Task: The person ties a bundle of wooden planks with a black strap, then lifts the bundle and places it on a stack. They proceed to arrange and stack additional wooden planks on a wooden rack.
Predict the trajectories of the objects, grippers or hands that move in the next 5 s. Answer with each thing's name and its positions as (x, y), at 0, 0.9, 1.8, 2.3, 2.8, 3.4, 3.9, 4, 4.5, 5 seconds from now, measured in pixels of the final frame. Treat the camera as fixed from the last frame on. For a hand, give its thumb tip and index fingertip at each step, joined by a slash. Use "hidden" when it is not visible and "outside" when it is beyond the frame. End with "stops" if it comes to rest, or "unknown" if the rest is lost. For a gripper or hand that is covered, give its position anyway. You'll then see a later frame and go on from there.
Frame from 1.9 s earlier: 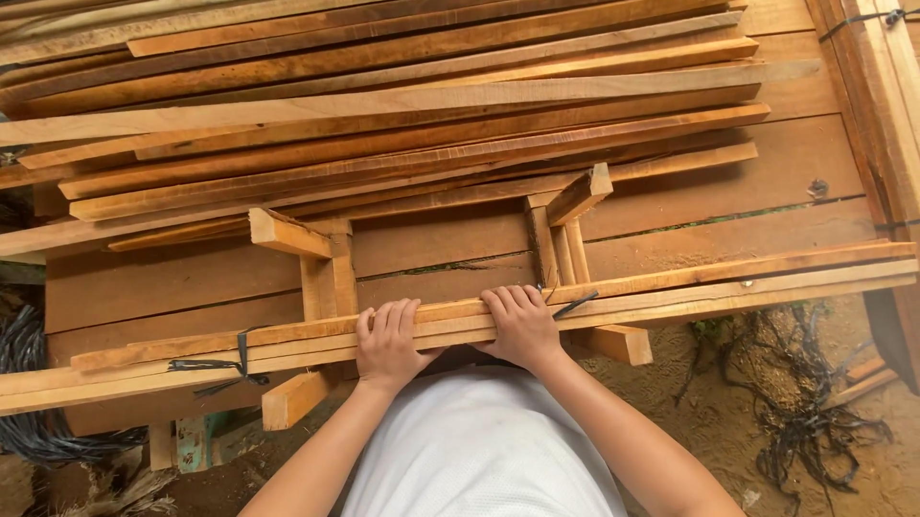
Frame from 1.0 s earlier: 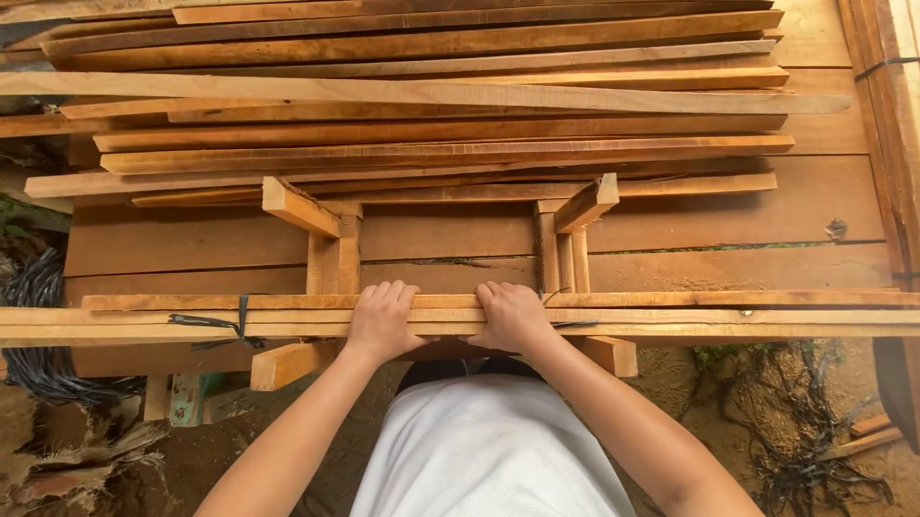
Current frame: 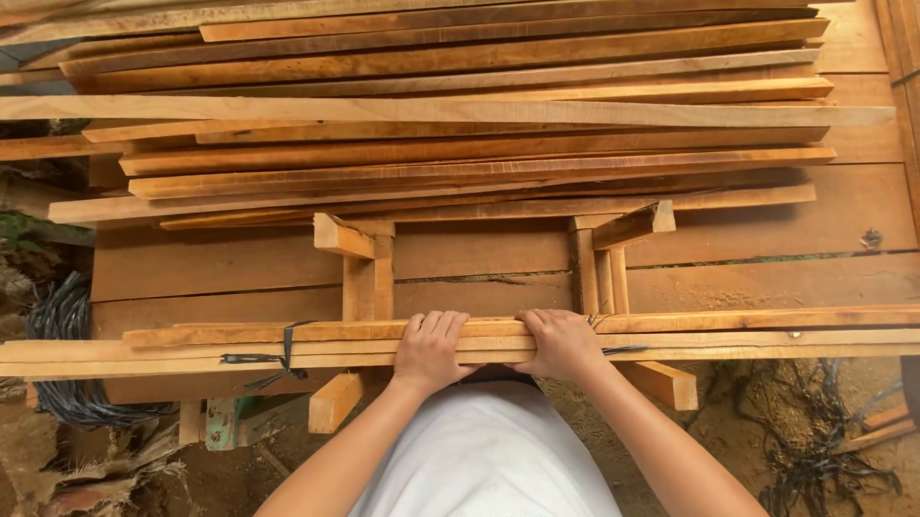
bundle of wooden planks tied with black straps: (496, 342) (480, 338) (474, 331) (469, 331) (468, 331) (482, 329) (481, 316) (482, 312) (471, 308) (456, 276)
left hand: (479, 362)/(464, 317) (419, 360)/(432, 361) (401, 302)/(435, 316) (352, 329)/(365, 334) (360, 311)/(369, 324) (426, 340)/(446, 340) (435, 322)/(456, 324) (436, 322)/(457, 327) (418, 311)/(436, 322) (409, 266)/(422, 290)
right hand: (522, 364)/(524, 320) (452, 327)/(462, 324) (442, 314)/(456, 300) (359, 327)/(375, 314) (364, 320)/(373, 317) (486, 296)/(510, 307) (482, 288)/(501, 291) (482, 285)/(497, 299) (478, 273)/(498, 298) (466, 252)/(496, 248)

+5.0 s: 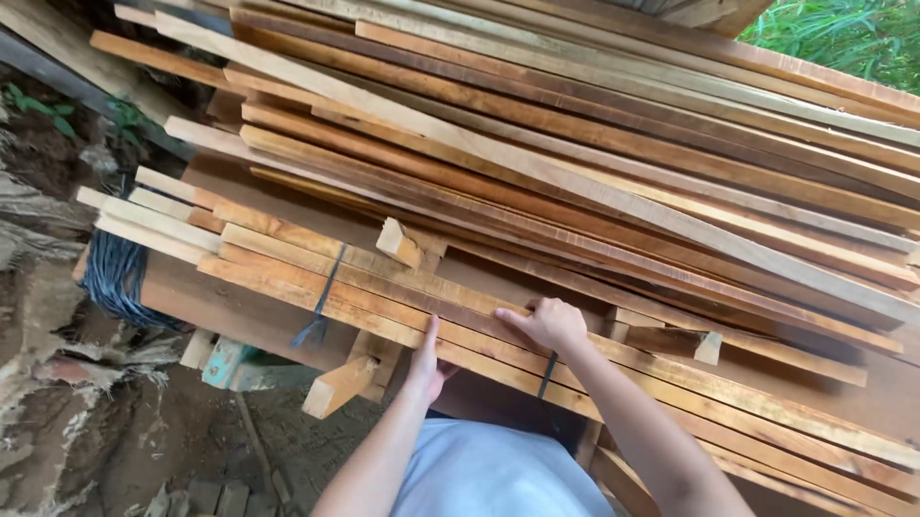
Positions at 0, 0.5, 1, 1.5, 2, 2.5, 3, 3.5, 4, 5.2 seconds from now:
bundle of wooden planks tied with black straps: (477, 330) (473, 339) (475, 334) (473, 341) (473, 335) (475, 336) (474, 342) (464, 332) (471, 349) (512, 367)
left hand: (438, 305)/(440, 328) (420, 307)/(425, 323) (414, 296)/(425, 329) (404, 308)/(412, 335) (409, 309)/(417, 331) (409, 310)/(417, 332) (411, 316)/(418, 338) (399, 312)/(412, 333) (609, 458)/(624, 387) (697, 493)/(709, 416)
right hand: (496, 313)/(526, 318) (492, 333)/(516, 319) (491, 331)/(518, 318) (522, 328)/(550, 336) (522, 325)/(550, 329) (516, 317)/(545, 331) (520, 327)/(548, 339) (527, 375)/(532, 330) (656, 465)/(690, 391) (748, 451)/(785, 415)

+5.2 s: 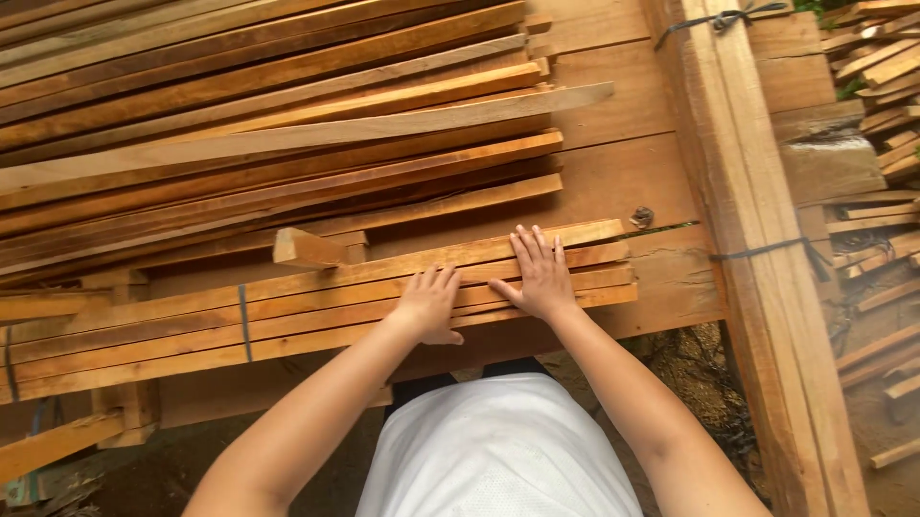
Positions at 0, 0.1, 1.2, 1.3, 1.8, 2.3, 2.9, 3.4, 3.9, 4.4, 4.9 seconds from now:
bundle of wooden planks tied with black straps: (172, 336) (178, 333) (206, 328) (207, 331) (190, 340) (177, 344) (185, 338) (189, 335) (189, 339) (196, 340) (184, 331)
left hand: (460, 343)/(456, 273) (484, 341)/(481, 264) (538, 322)/(545, 249) (539, 321)/(545, 247) (525, 315)/(523, 257) (392, 321)/(390, 285) (347, 353)/(320, 280) (348, 351)/(319, 281) (334, 353)/(315, 291) (204, 353)/(135, 321) (181, 350)/(120, 322)
right hand: (489, 285)/(512, 236) (511, 275)/(538, 231) (611, 221)/(609, 231) (606, 221)/(605, 229) (584, 233)/(595, 213) (385, 342)/(392, 280) (394, 350)/(392, 274) (392, 347)/(393, 274) (384, 350)/(387, 275) (191, 348)/(220, 292) (187, 375)/(163, 300)

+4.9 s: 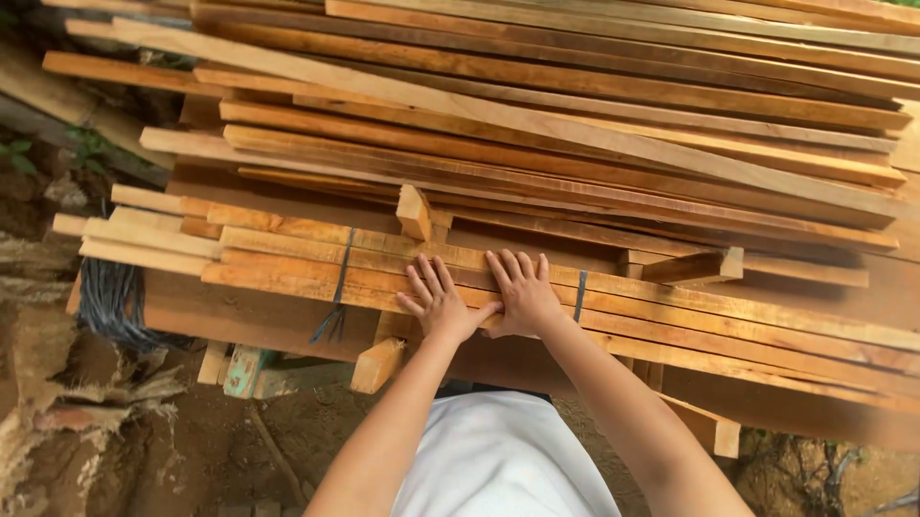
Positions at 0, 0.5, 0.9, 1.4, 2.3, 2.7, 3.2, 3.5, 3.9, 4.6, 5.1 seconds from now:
bundle of wooden planks tied with black straps: (503, 290) (494, 282) (480, 278) (486, 286) (516, 278) (518, 280) (526, 277) (524, 271) (526, 270) (489, 256) (521, 262)
left hand: (495, 307)/(437, 257) (401, 270)/(350, 299) (392, 270)/(340, 298) (482, 313)/(463, 309) (504, 312)/(502, 296) (518, 307)/(518, 292) (530, 299)/(534, 295) (520, 239)/(518, 276) (470, 242)/(454, 274) (426, 229)/(435, 248) (535, 233)/(537, 270)
right hand: (492, 333)/(492, 253) (430, 276)/(446, 238) (427, 266)/(439, 238) (495, 280)/(509, 262) (553, 315)/(562, 253) (560, 308)/(561, 263) (564, 311)/(575, 252) (573, 280)/(587, 266) (563, 281)/(581, 269) (440, 241)/(453, 243) (551, 252)/(563, 259)

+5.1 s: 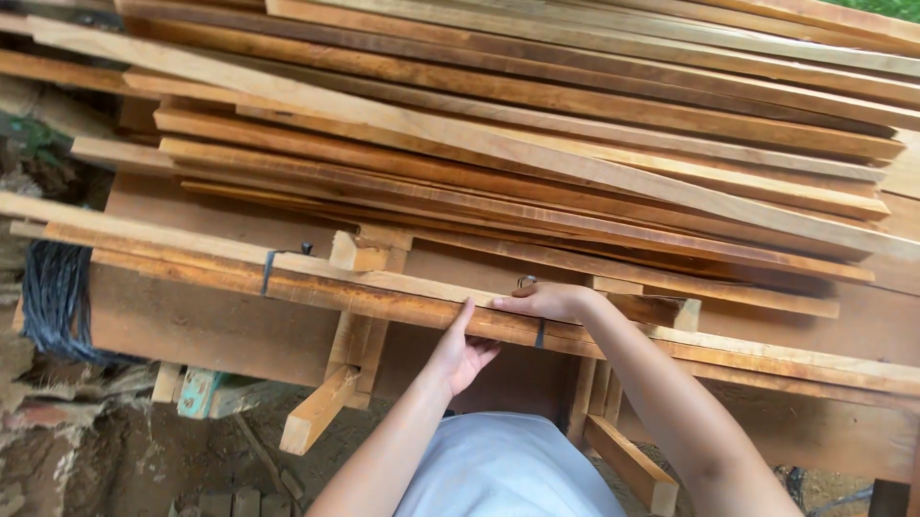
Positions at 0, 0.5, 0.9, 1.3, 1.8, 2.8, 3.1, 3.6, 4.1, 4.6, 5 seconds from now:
bundle of wooden planks tied with black straps: (463, 310) (462, 323) (458, 342) (454, 341) (450, 329) (443, 339) (406, 399) (422, 488) outside outside outside
left hand: (473, 287)/(483, 315) (443, 313)/(439, 327) (423, 336)/(421, 344) (416, 345)/(434, 344) (367, 288)/(360, 326) (360, 349)/(367, 344) (258, 430)/(298, 389) (261, 508)/(329, 432) outside/(508, 475) outside/(787, 497) outside
right hand: (493, 305)/(513, 301) (486, 336)/(513, 305) (515, 324)/(528, 303) (510, 312)/(527, 321) (504, 304)/(528, 328) (507, 339)/(546, 336) (502, 402)/(544, 362) (556, 513)/(623, 464) outside outside outside

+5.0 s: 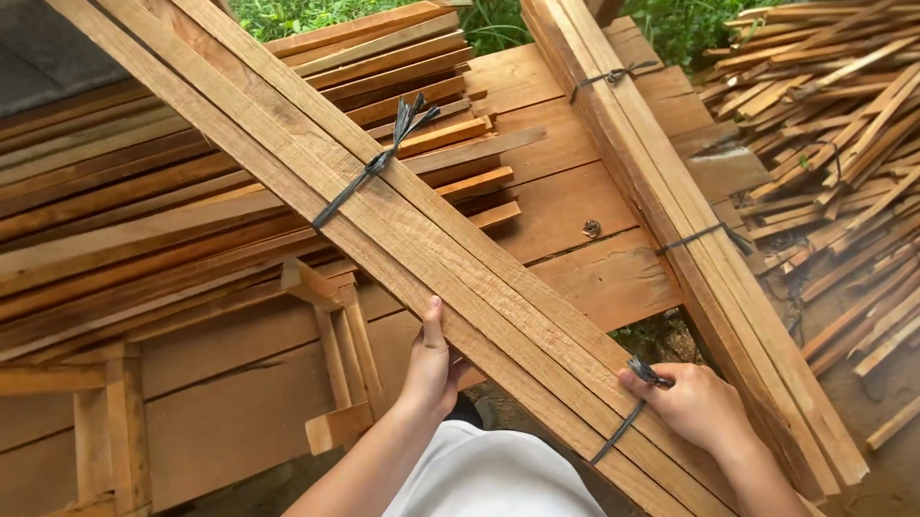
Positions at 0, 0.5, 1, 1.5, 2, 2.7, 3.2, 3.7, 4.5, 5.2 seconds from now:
bundle of wooden planks tied with black straps: (525, 327) (569, 336) (637, 302) (660, 222) (650, 163) (655, 157) (632, 175) (631, 177) (645, 167) (635, 174)
left hand: (433, 304)/(463, 309) (487, 289)/(506, 302) (568, 245)/(578, 263) (610, 157)/(592, 191) (606, 102)/(587, 143) (632, 84)/(602, 134) (599, 177)/(578, 193) (626, 209)/(615, 239) (652, 189)/(630, 223) (649, 205)/(627, 234)
right hand: (621, 377)/(644, 398) (651, 385)/(668, 412) (703, 347)/(718, 380) (724, 253)/(724, 285) (717, 183)/(717, 222) (713, 191)/(712, 229) (692, 205)/(675, 226) (701, 208)/(678, 240) (700, 203)/(680, 233) (694, 226)/(683, 248)

